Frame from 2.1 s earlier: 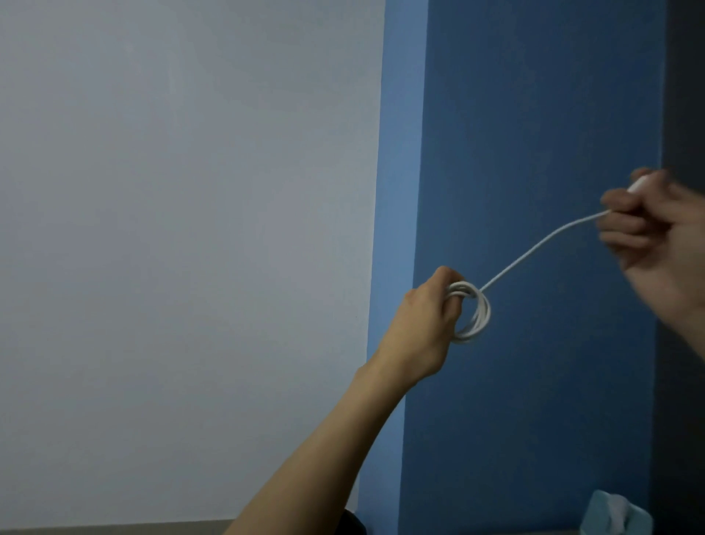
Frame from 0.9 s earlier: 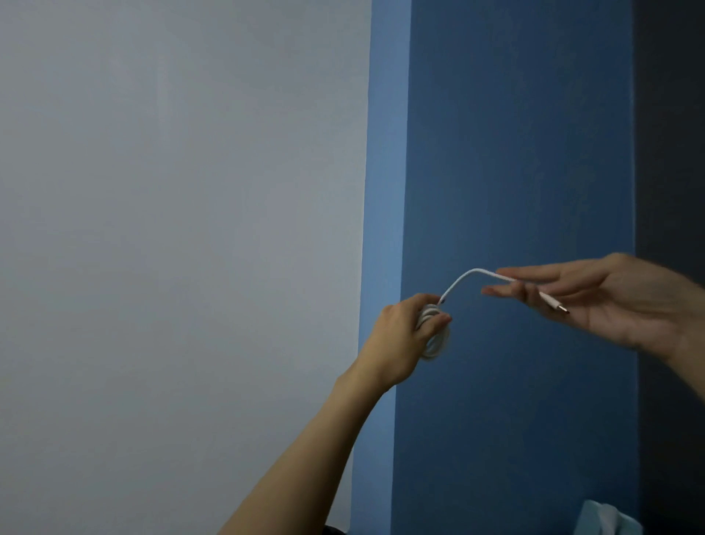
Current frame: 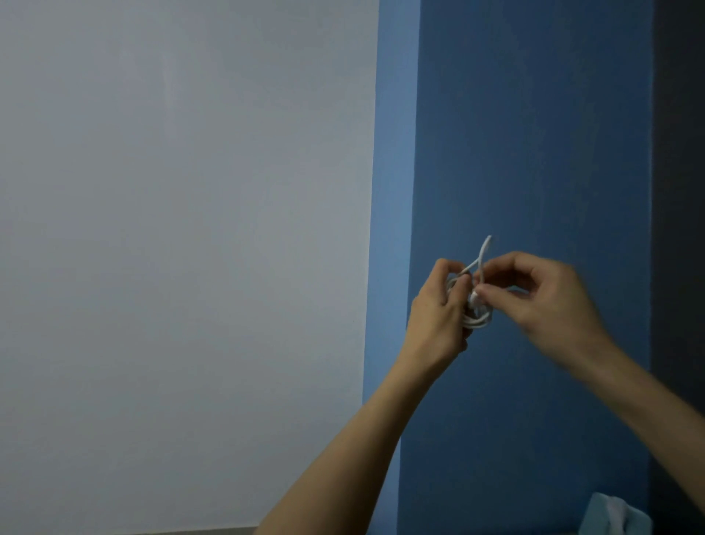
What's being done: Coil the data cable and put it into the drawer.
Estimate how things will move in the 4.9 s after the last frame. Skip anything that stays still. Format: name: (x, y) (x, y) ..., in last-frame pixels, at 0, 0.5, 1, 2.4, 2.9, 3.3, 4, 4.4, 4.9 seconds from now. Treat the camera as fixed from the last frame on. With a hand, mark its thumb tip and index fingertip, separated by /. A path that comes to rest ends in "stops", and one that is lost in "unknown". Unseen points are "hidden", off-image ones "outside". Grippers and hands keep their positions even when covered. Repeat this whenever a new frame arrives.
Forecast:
white data cable: (474, 300) (482, 315) (491, 322) (466, 332) (476, 328) (484, 339) (455, 337) (464, 338) (489, 335)
left hand: (468, 274)/(473, 283) (474, 287)/(479, 296) (489, 290)/(493, 297) (460, 302)/(467, 320) (467, 300)/(477, 310) (470, 312)/(478, 322) (437, 328)/(452, 314) (442, 335)/(469, 312) (483, 320)/(487, 312)
right hand: (476, 285)/(476, 279) (467, 316)/(475, 301) (521, 333)/(480, 326) (473, 340)/(479, 302) (472, 331)/(490, 299) (470, 338)/(472, 345) (530, 340)/(511, 325) (521, 329)/(485, 334) (518, 337)/(491, 321)

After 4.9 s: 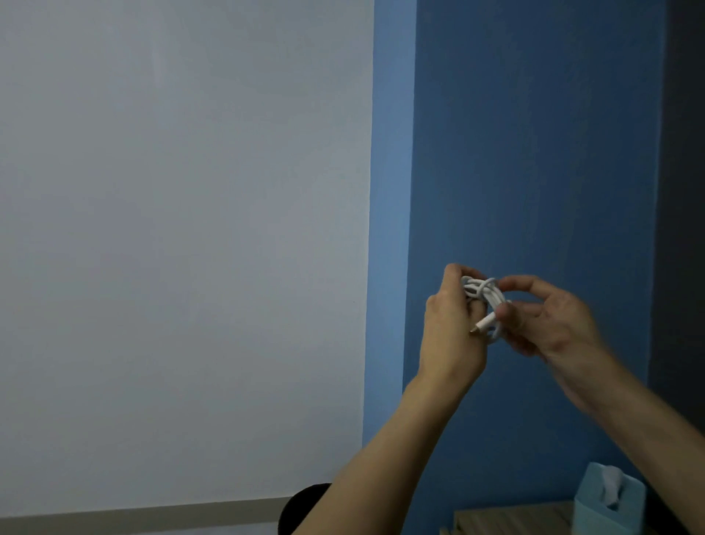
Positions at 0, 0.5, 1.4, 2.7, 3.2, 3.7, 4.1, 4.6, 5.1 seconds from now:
white data cable: (485, 306) (498, 308) (486, 322) (492, 312) (478, 334) (490, 353) (505, 356) (517, 362) (520, 346)
left hand: (479, 291)/(483, 283) (484, 303)/(503, 300) (487, 318)/(498, 324) (496, 314)/(481, 317) (467, 321)/(479, 326) (483, 348)/(497, 346) (513, 370)/(511, 345) (512, 365)/(522, 359) (512, 345)/(519, 341)
right hand: (512, 303)/(487, 291) (523, 296)/(492, 311) (521, 317)/(476, 332) (512, 305)/(490, 289) (481, 325)/(479, 318) (487, 349)/(487, 341) (540, 371)/(508, 346) (512, 371)/(515, 380) (525, 348)/(497, 347)

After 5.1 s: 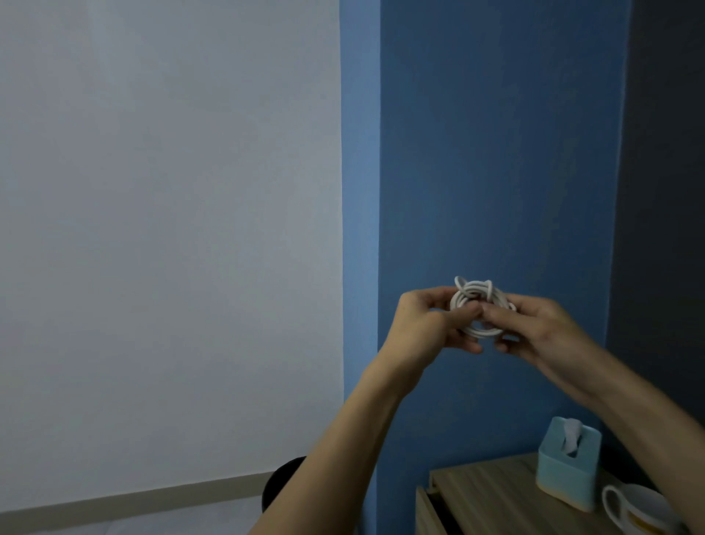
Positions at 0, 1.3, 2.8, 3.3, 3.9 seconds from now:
white data cable: (481, 307) (475, 314) outside outside outside
wooden drawer: (431, 514) (431, 514) outside outside outside
left hand: (474, 307)/(482, 303) (472, 328)/(484, 311) outside outside outside
right hand: (483, 306)/(459, 309) (464, 317)/(464, 325) outside outside outside

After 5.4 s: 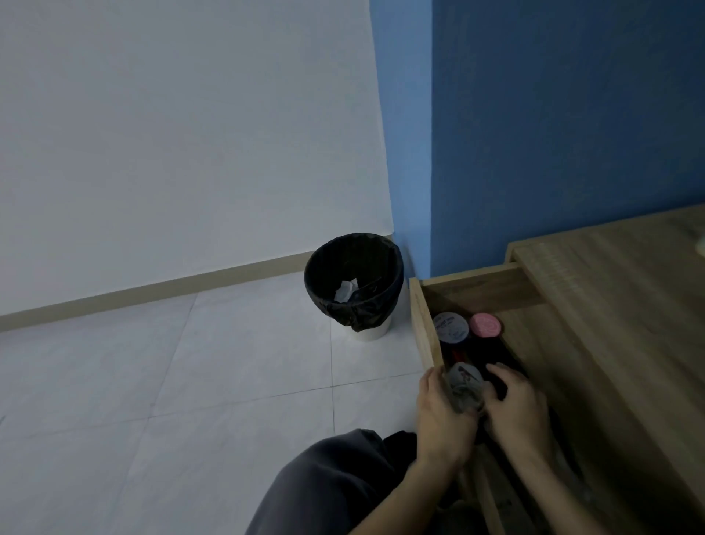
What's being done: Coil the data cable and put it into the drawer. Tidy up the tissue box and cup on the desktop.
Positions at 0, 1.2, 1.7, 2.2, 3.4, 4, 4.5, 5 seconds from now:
wooden drawer: (490, 408) (574, 383) hidden hidden hidden hidden hidden hidden
light blue tissue box: (701, 245) (701, 245) (701, 245) outside outside outside stops
left hand: (475, 401)/(449, 362) (609, 334)/(588, 340) (679, 343)/(639, 288) outside outside outside outside outside
right hand: (488, 382)/(492, 361) (659, 389)/(631, 387) outside outside outside outside outside outside

